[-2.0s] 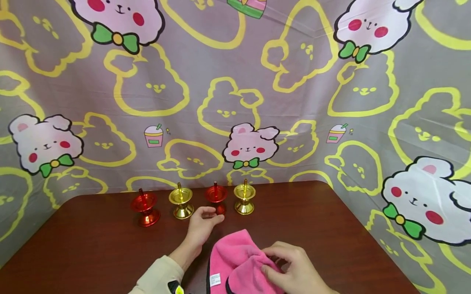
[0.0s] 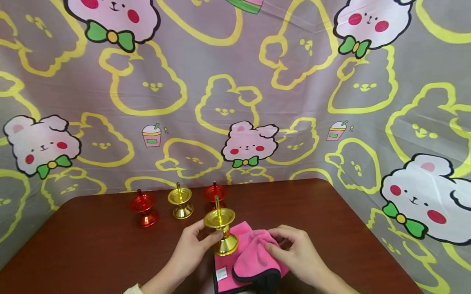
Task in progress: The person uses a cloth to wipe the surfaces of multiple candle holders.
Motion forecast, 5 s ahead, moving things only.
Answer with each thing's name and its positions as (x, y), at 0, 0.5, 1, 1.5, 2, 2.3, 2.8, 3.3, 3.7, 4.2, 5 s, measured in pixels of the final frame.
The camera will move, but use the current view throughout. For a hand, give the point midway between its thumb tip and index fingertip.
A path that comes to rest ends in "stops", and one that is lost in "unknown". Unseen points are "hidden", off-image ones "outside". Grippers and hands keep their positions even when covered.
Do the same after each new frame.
gold candle holder: (222, 230) (218, 252) (219, 250) (221, 249) (222, 248) (221, 247) (223, 246) (225, 252) (225, 254) (225, 251) (223, 247)
pink cloth with black trim: (249, 257) (235, 250) (233, 249) (233, 250) (234, 255) (235, 257) (232, 246) (232, 256) (234, 261) stops
left hand: (225, 228) (219, 248) (221, 248) (224, 247) (227, 248) (226, 252) (219, 246) (222, 252) (223, 252) (226, 251) (226, 250)
right hand: (262, 243) (237, 239) (230, 243) (229, 245) (227, 249) (226, 252) (233, 242) (233, 247) (233, 250) (233, 250) (229, 249)

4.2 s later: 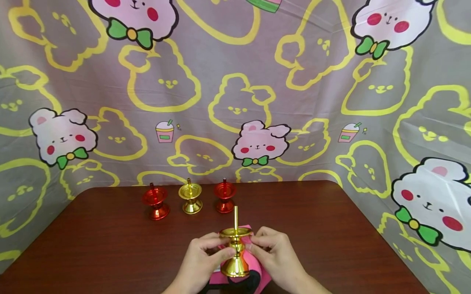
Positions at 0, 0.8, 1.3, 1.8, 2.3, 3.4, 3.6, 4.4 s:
pink cloth with black trim: (246, 261) (245, 259) (242, 250) (243, 254) (243, 254) (245, 253) (244, 252) (240, 244)

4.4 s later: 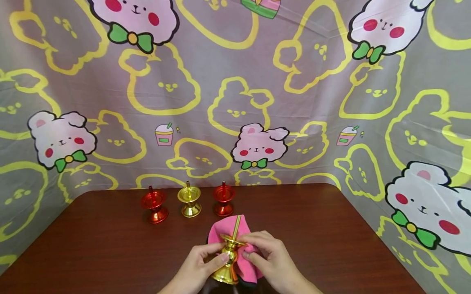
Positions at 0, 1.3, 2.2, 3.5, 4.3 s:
pink cloth with black trim: (239, 247) (244, 251) (244, 251) (244, 255) (239, 256)
left hand: (231, 253) (235, 258) (237, 256) (237, 265) (227, 260)
right hand: (239, 247) (246, 255) (238, 247) (241, 246) (234, 245)

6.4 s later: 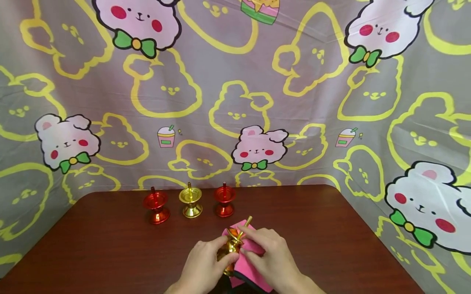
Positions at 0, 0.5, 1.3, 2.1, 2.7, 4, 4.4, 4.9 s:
gold candle holder: (233, 247) (233, 241) (227, 238) (229, 249) (230, 245) (234, 251) (230, 248) (232, 243)
pink cloth with black trim: (247, 256) (250, 249) (241, 247) (239, 248) (239, 248) (237, 257) stops
left hand: (236, 253) (236, 240) (231, 239) (230, 249) (233, 249) (231, 249) (231, 250) (229, 244)
right hand: (239, 240) (248, 225) (240, 237) (238, 250) (237, 255) (242, 254) (238, 256) (240, 248)

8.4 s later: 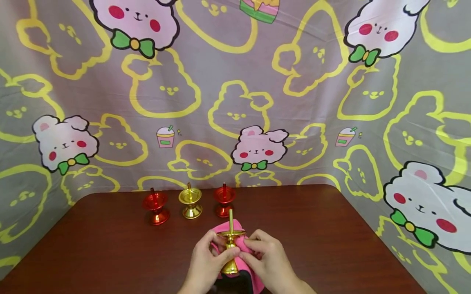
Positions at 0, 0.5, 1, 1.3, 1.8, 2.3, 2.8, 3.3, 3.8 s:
gold candle holder: (230, 246) (230, 255) (227, 259) (229, 253) (230, 248) (238, 233) (254, 213) (255, 201) hidden
pink cloth with black trim: (239, 256) (240, 256) (240, 259) (240, 260) (242, 255) (262, 251) (295, 229) (293, 214) hidden
left hand: (231, 248) (231, 248) (237, 250) (238, 245) (238, 241) (244, 228) (253, 212) (252, 202) unknown
right hand: (237, 251) (242, 254) (237, 262) (236, 260) (238, 251) (275, 230) (305, 201) (298, 189) unknown

